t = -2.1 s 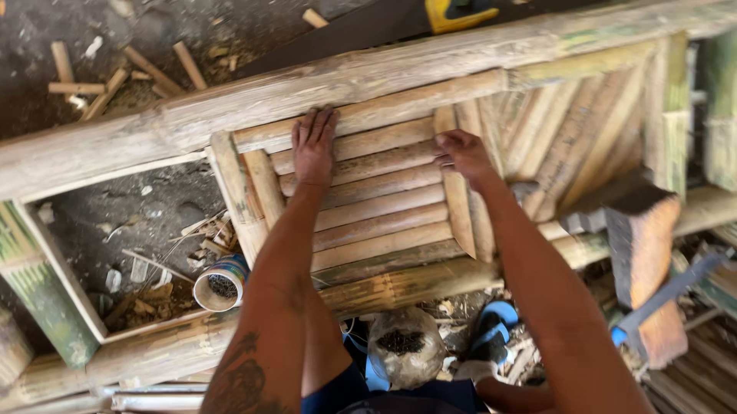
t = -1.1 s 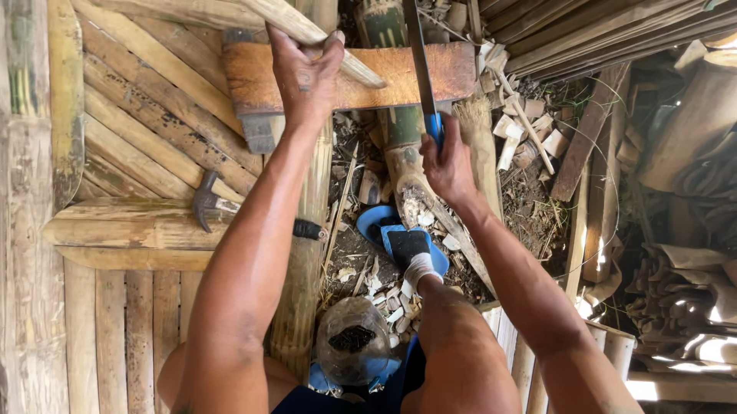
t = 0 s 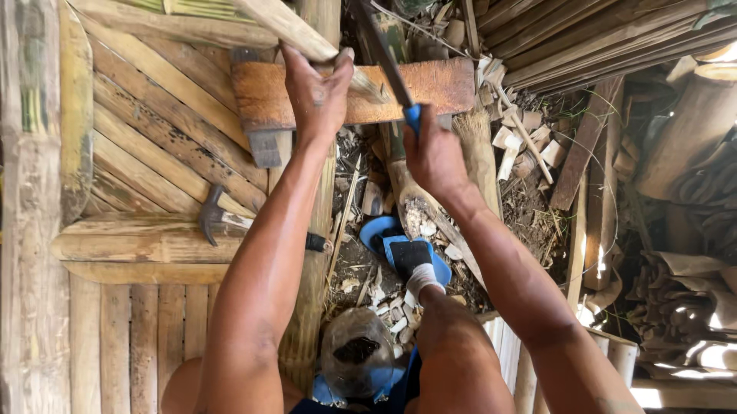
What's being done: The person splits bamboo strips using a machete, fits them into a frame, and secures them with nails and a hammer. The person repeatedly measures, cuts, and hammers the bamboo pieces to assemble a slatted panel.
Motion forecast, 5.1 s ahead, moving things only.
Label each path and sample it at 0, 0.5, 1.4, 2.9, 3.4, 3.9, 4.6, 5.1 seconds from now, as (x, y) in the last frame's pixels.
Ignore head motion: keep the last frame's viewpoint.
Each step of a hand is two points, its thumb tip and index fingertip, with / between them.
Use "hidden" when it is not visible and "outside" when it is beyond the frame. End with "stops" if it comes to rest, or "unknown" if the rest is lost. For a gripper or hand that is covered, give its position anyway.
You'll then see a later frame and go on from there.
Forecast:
long pale bamboo slat with a pointed end: (276, 16) (271, 27) (203, 37) (265, 54) (257, 47) (210, 49) (216, 58) (216, 63)
machete with a blue handle: (391, 71) (364, 76) (373, 85) (381, 105) (399, 88) (412, 86) (412, 82) (381, 103)
left hand: (350, 51)/(288, 18) (341, 55)/(279, 24) (305, 56)/(252, 49) (347, 83)/(286, 48) (336, 73)/(278, 52) (334, 71)/(273, 60) (321, 74)/(263, 70) (318, 75)/(262, 75)
right hand: (410, 124)/(419, 111) (395, 138)/(402, 129) (394, 142)/(403, 123) (403, 151)/(410, 143) (406, 141)/(413, 132) (408, 138)/(418, 132) (410, 139)/(420, 128) (393, 152)/(403, 143)

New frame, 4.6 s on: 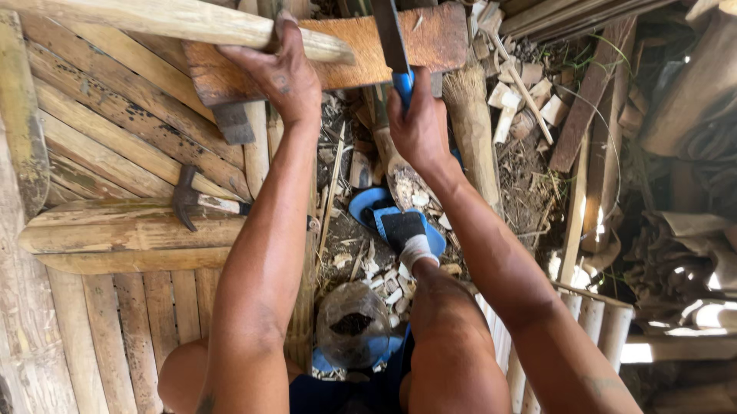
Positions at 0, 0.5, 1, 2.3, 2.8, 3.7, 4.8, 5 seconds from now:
long pale bamboo slat with a pointed end: (167, 16) (169, 22) (139, 65) (51, 201) (119, 285) (110, 315) (100, 305) (105, 323)
machete with a blue handle: (390, 37) (359, 63) (375, 52) (256, 59) (116, 299) (177, 248) (120, 363) (136, 358)
left hand: (291, 29)/(224, 28) (287, 31)/(226, 33) (251, 38)/(203, 58) (111, 239)/(40, 251) (141, 312)/(104, 310) (133, 308)/(95, 306) (126, 323)/(90, 337) (126, 345)/(88, 359)
right hand: (397, 102)/(408, 88) (381, 116)/(391, 106) (393, 120)/(400, 106) (293, 110)/(295, 93) (178, 304)/(184, 290) (233, 269)/(227, 259) (201, 355)/(134, 349) (209, 357)/(148, 342)

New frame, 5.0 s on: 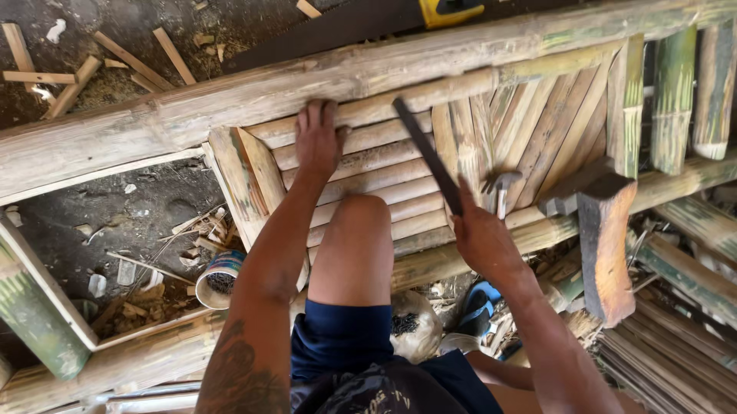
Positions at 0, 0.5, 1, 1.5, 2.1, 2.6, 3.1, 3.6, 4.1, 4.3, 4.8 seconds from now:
long pale bamboo slat with a pointed end: (374, 107) (397, 50) (394, 47) (409, 98) (392, 181) (406, 185) (406, 191) (407, 185) (405, 182) (402, 183) (442, 74)
machete with a blue handle: (432, 159) (403, 83) (394, 52) (380, 90) (406, 161) (391, 155) (376, 158) (392, 150) (395, 135) (400, 152) (551, 176)
left hand: (349, 125)/(332, 99) (325, 87)/(332, 73) (319, 86)/(335, 70) (347, 132)/(348, 142) (381, 195)/(391, 182) (395, 195)/(408, 196) (395, 202)/(407, 194) (393, 202)/(405, 199) (396, 203)/(405, 192) (390, 192)/(401, 182) (443, 161)/(440, 126)
right hand: (453, 215)/(461, 168) (409, 138)/(418, 118) (384, 90)/(396, 73) (416, 151)/(419, 128) (439, 222)/(443, 213) (433, 225)/(433, 218) (428, 218)/(432, 214) (440, 207)/(447, 206) (434, 202)/(439, 202) (435, 203)/(442, 201) (526, 228)/(533, 226)

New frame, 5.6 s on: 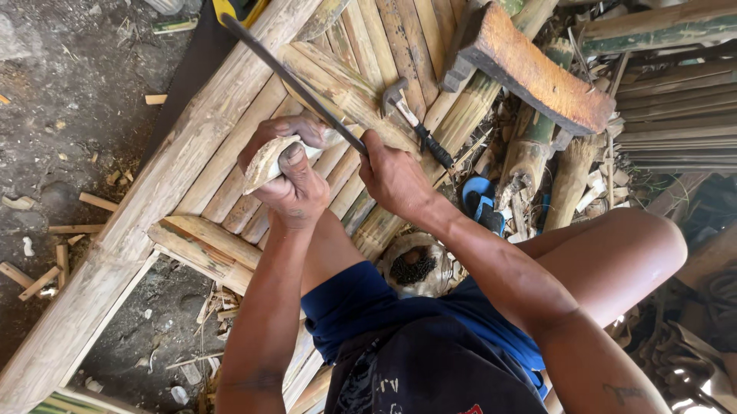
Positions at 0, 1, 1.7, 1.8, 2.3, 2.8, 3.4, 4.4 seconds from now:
long pale bamboo slat with a pointed end: (294, 149) (298, 143) (267, 101) (266, 106) (263, 108) (275, 110) (281, 102) (400, 10)
machete with a blue handle: (317, 106) (331, 85) (409, 113) (403, 116) (380, 115) (384, 117) (391, 116) (465, 51)
left hand: (300, 147)/(297, 127) (311, 145)/(310, 123) (265, 122)/(259, 88) (265, 129)/(256, 95) (265, 142)/(260, 111) (296, 94)/(292, 63) (296, 96)/(292, 68) (448, 12)/(445, 7)
right hand: (363, 156)/(370, 150) (371, 148)/(378, 140) (400, 149)/(403, 143) (398, 153)/(401, 147) (378, 158)/(381, 153) (380, 160)/(384, 157) (386, 159)/(390, 156) (463, 114)/(475, 104)

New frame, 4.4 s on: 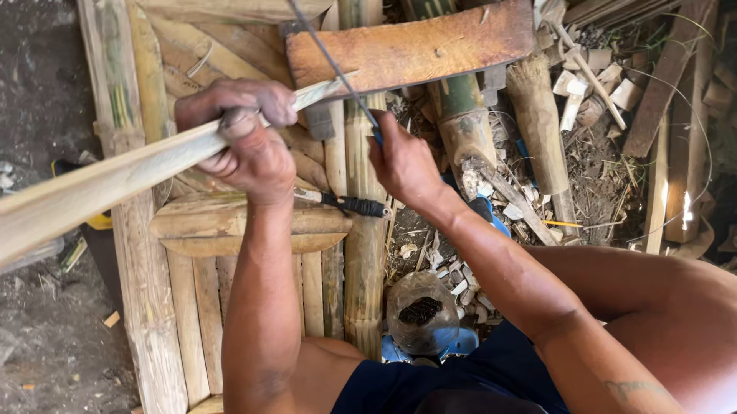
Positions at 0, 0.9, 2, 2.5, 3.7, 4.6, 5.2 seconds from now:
long pale bamboo slat with a pointed end: (184, 149) (221, 104) (219, 79) (198, 94) (215, 226) (216, 232) (201, 240)
machete with a blue handle: (343, 78) (340, 63) (362, 84) (347, 68) (224, 199) (286, 138) (276, 147)
left hand: (242, 120)/(245, 105) (262, 92)/(257, 79) (239, 39)/(253, 47) (265, 73)/(265, 47) (230, 244)/(203, 222) (246, 204)/(221, 183) (226, 201)/(194, 181)
right hand: (375, 140)/(383, 126) (378, 130)/(384, 117) (386, 134)/(393, 120) (378, 131)/(385, 116) (274, 229)/(274, 215) (316, 195)/(317, 189) (310, 203)/(311, 195)

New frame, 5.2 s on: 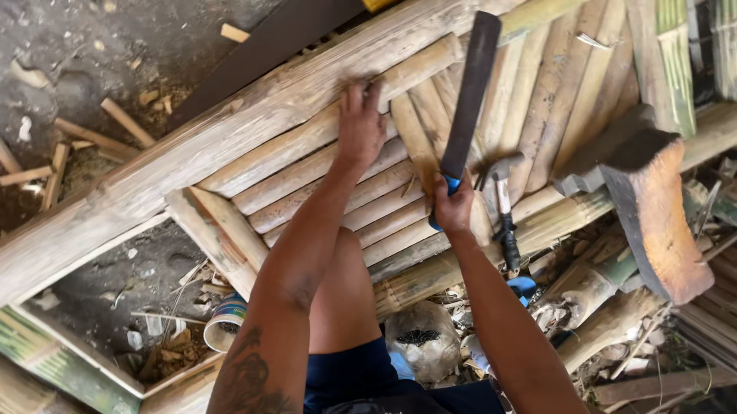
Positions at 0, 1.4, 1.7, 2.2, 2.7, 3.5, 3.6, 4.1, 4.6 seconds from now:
long pale bamboo slat with a pointed end: (334, 121) (537, 145) (539, 147) (556, 147) (665, 169) (527, 237) (531, 243) (538, 241) (528, 232)
machete with a blue handle: (464, 115) (637, 138) (647, 140) (640, 126) (683, 155) (674, 197) (680, 202) (703, 207) (680, 200)
left hand: (380, 111)/(386, 74) (618, 152)/(627, 112) (615, 157)/(634, 116) (550, 143)/(602, 119) (592, 220)/(586, 195) (581, 191)/(572, 200) (592, 193)/(584, 203) (604, 197)/(592, 214) (592, 190)/(576, 204)
right hand: (439, 180)/(444, 174) (608, 193)/(634, 180) (616, 187)/(645, 175) (612, 189)/(626, 188) (643, 202)/(661, 199) (624, 232)/(657, 232) (626, 232)/(656, 234) (654, 238)/(673, 237) (642, 230)/(659, 228)

